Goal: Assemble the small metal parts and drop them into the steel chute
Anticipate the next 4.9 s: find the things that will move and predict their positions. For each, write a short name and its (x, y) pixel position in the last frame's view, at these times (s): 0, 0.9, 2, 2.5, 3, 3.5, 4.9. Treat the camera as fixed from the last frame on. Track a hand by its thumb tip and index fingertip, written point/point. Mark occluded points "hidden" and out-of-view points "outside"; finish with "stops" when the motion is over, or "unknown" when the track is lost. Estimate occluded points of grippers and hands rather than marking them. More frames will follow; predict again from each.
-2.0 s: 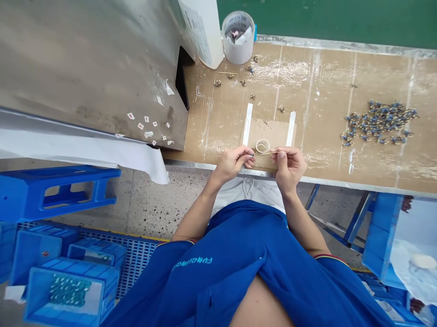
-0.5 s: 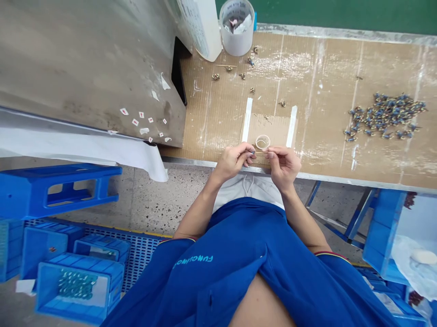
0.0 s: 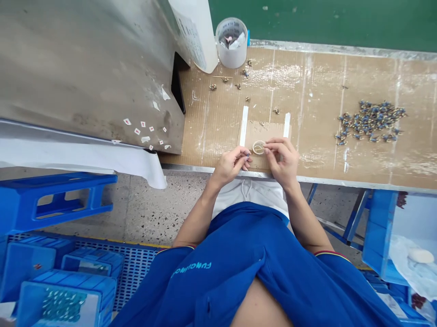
small blue metal part: (249, 159) (246, 158) (255, 163) (255, 165) (255, 167) (255, 163) (255, 164)
small brass fitting: hidden (274, 111) (257, 162) (258, 165) (257, 168) (257, 163) (258, 164)
left hand: (248, 158)/(249, 157) (250, 160)/(249, 161) (254, 163)/(254, 166) (255, 164)/(253, 168) (251, 163)/(251, 169) (255, 163)/(257, 163) (254, 162)/(252, 168)
right hand: (267, 148)/(264, 148) (270, 107)/(270, 108) (257, 162)/(258, 162) (255, 165)/(258, 168) (257, 166)/(258, 171) (257, 163)/(258, 166) (256, 162)/(258, 167)

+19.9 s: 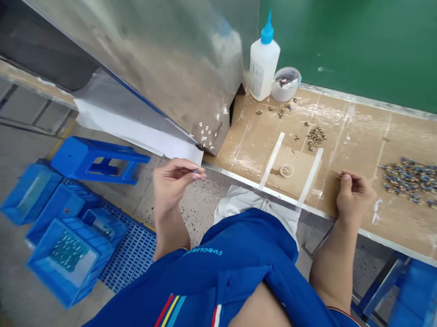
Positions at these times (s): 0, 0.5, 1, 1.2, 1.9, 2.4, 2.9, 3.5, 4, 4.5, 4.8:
small blue metal part: (199, 172) (274, 173) (275, 177) (275, 177) (278, 179) (278, 180) (277, 179) (275, 178) (278, 181) (280, 184) (280, 184)
small brass fitting: hidden hidden hidden hidden hidden hidden hidden (310, 146) (306, 177) (284, 183) (283, 184)
left hand: (204, 173)/(195, 168) (278, 177)/(274, 176) (278, 178)/(277, 179) (277, 179)/(277, 180) (278, 181)/(279, 183) (277, 181)/(280, 183) (277, 180)/(278, 181) (275, 179)/(275, 182) (277, 181)/(277, 183) (280, 184)/(278, 188) (280, 184)/(278, 188)
right hand: (344, 173)/(338, 174) (309, 176)/(309, 171) (286, 169)/(283, 169) (283, 167)/(281, 168) (289, 174)/(286, 178) (285, 174)/(283, 179) (300, 168)/(296, 172) (313, 145)/(311, 147) (306, 174)/(310, 178) (285, 182)/(284, 185) (283, 184)/(283, 187)

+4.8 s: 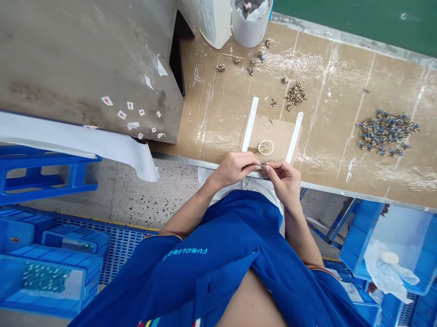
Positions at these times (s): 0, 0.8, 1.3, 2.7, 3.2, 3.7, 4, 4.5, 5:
small blue metal part: hidden hidden hidden hidden hidden hidden (173, 192) (245, 158) (254, 159)
right hand: (264, 166)/(264, 168) (258, 168)/(262, 175) (264, 165)/(262, 167) (360, 148)/(356, 146) (359, 152)/(356, 149) (358, 151)/(357, 151) (359, 149)/(358, 152) (359, 150)/(355, 149) (272, 148)/(269, 150)

